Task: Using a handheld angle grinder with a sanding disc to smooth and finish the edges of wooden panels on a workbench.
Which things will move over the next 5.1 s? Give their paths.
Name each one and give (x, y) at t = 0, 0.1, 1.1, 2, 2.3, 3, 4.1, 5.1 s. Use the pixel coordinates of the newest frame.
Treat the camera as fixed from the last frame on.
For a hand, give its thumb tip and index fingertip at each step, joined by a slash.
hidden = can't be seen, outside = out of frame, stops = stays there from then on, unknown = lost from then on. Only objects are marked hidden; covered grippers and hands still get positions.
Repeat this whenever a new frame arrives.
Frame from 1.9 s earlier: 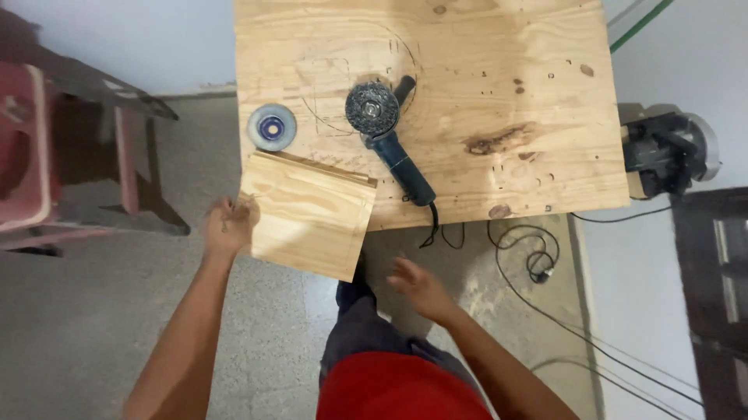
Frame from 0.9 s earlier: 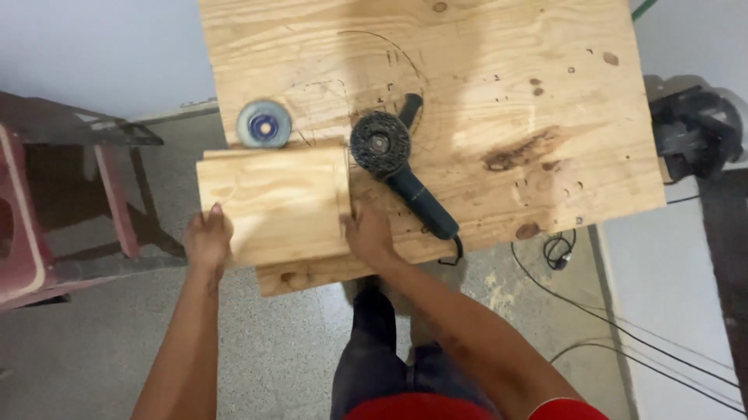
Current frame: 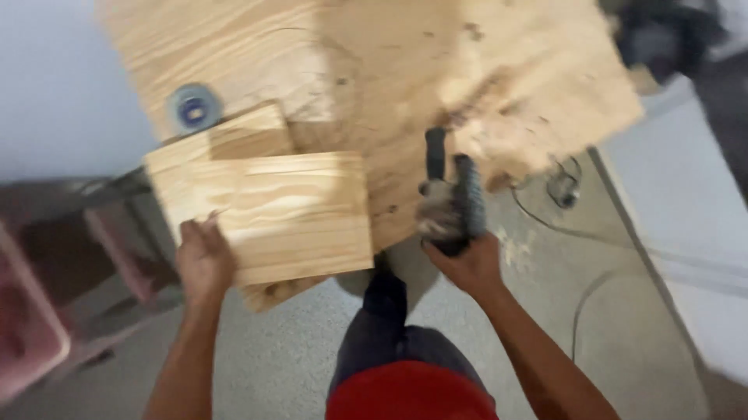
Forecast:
angle grinder with sanding disc: (448, 212) (519, 244) (489, 346) (455, 325) (420, 298) (412, 275) (479, 213) (405, 285)
pine panel with routed arch: (284, 217) (339, 201) (497, 210) (497, 210) (501, 203) hidden (506, 197) (502, 217)
left hand: (210, 229)/(207, 228) (277, 187)/(266, 193) (485, 352)/(475, 335) (483, 193)/(490, 171) (499, 179)/(496, 149) unknown
right hand: (430, 242)/(448, 232) (484, 272)/(492, 258) (459, 371)/(463, 363) (440, 331)/(461, 319) (430, 301)/(429, 296) (411, 284)/(420, 261) (478, 222)/(485, 215) (407, 282)/(413, 270)

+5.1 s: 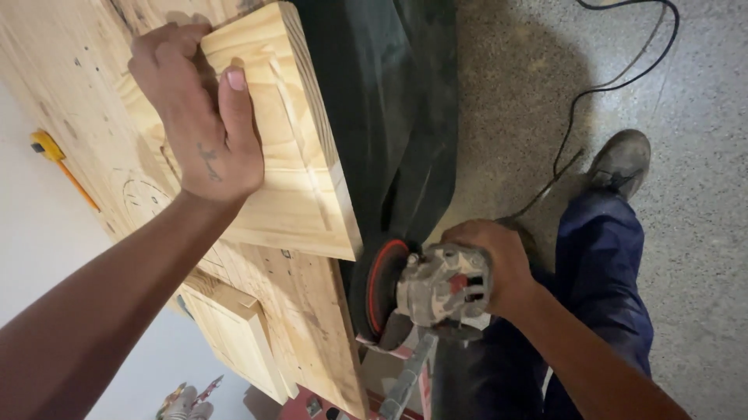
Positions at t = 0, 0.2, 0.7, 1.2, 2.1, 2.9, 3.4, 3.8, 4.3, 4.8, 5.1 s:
angle grinder with sanding disc: (435, 289) (425, 257) (408, 100) (420, 165) (426, 255) (417, 121) (444, 300) (435, 287) (425, 154) (422, 142) (435, 272)
pine panel with routed arch: (251, 146) (236, 131) (204, 100) (205, 107) (234, 122) (199, 84) (245, 122) (253, 124) (201, 77) (191, 81) (224, 112)
left hand: (225, 72)/(212, 40) (225, 68)/(214, 42) (221, 65)/(202, 23) (215, 56)/(196, 18) (218, 56)/(208, 30) (216, 51)/(195, 10) (211, 43)/(202, 13) (216, 51)/(205, 16) (212, 44)/(193, 2) (213, 45)/(194, 5) (217, 48)/(203, 20)
right hand: (438, 279)/(439, 246) (436, 259)/(441, 205) (407, 123)/(431, 73) (437, 161)/(446, 135) (430, 267)/(436, 210) (425, 141)/(452, 87) (453, 301)/(458, 254) (435, 297)/(446, 246) (467, 114)/(457, 123) (433, 153)/(451, 110) (441, 283)/(445, 228)

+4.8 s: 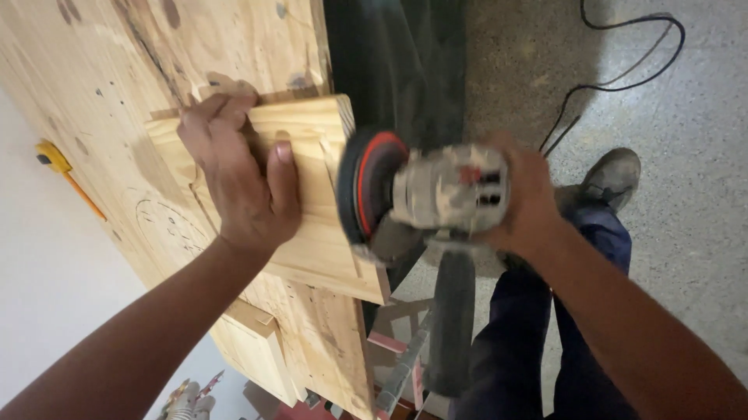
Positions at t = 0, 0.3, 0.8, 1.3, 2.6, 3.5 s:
angle grinder with sanding disc: (438, 190) (446, 306) (459, 330) (503, 235) (471, 382) (485, 192)
pine panel with routed arch: (273, 198) (289, 206) (295, 209) (253, 227) hidden (233, 218)
left hand: (277, 144)/(255, 100) (284, 153)/(266, 117) (283, 157)/(270, 124) (274, 183)/(273, 135) unknown
right hand: (448, 201)/(467, 164) (451, 316)/(456, 265) (456, 340)/(465, 293) (518, 244)/(539, 200) (499, 365)/(505, 349) (480, 191)/(532, 160)

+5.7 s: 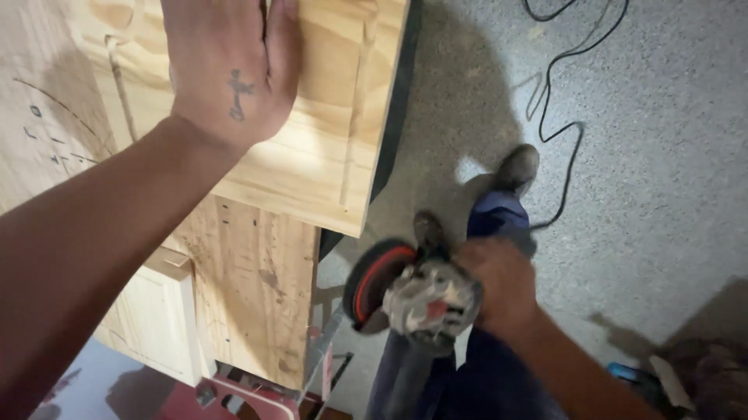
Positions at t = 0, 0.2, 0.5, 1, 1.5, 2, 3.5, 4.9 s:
angle grinder with sanding disc: (425, 300) (429, 329) (491, 293) (512, 216) (509, 206) (513, 207) (447, 261) (434, 130)
pine panel with routed arch: hidden hidden (262, 140) (263, 135) (251, 142) (259, 133) (272, 16) outside
right hand: (447, 283)/(456, 270) (438, 329)/(450, 296) (505, 282)/(501, 264) (510, 253)/(505, 202) (507, 240)/(504, 183) (504, 243)/(509, 195) (450, 266)/(468, 255) (434, 142)/(453, 103)

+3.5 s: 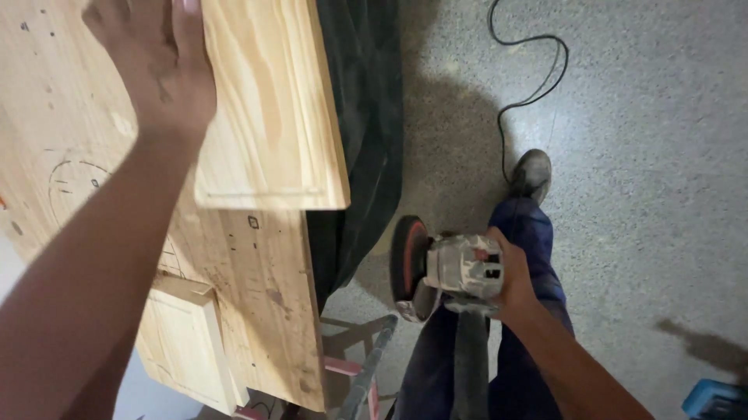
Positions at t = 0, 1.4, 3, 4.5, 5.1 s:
angle grinder with sanding disc: (456, 267) (408, 145) (403, 264) outside outside
pine panel with routed arch: (255, 82) outside hidden outside outside
right hand: (459, 271)/(476, 258) (408, 155)/(422, 120) (402, 263)/(412, 229) outside outside

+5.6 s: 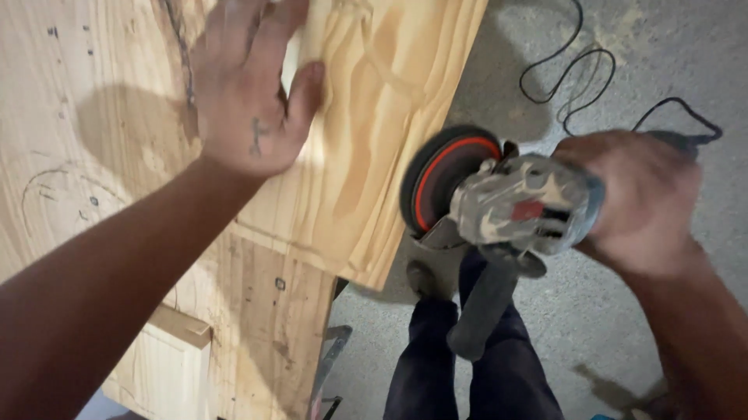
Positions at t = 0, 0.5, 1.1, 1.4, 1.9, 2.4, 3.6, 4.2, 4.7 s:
angle grinder with sanding disc: (510, 205) (437, 373) (537, 139) (560, 77) (476, 243) (451, 338) (478, 288) (482, 384) (495, 321)
pine panel with routed arch: (341, 123) (323, 160) (338, 123) (332, 115) (342, 145) (325, 144) (334, 144) (326, 229) (316, 227)
left hand: (311, 58)/(302, 3) (294, 74)/(288, 123) (319, 60)/outside (314, 49)/outside (321, 67)/(315, 14) (279, 52)/(280, 102) (320, 63)/(293, 55) (339, 200)/(357, 131) (323, 134)/(294, 109)
right hand: (542, 171)/(559, 176) (473, 345)/(472, 341) (518, 169)/(581, 126) (526, 114)/(614, 48) (480, 234)/(507, 227) (460, 341)/(478, 324) (509, 300)/(523, 311) (490, 403)/(509, 382) (451, 396)/(468, 387)

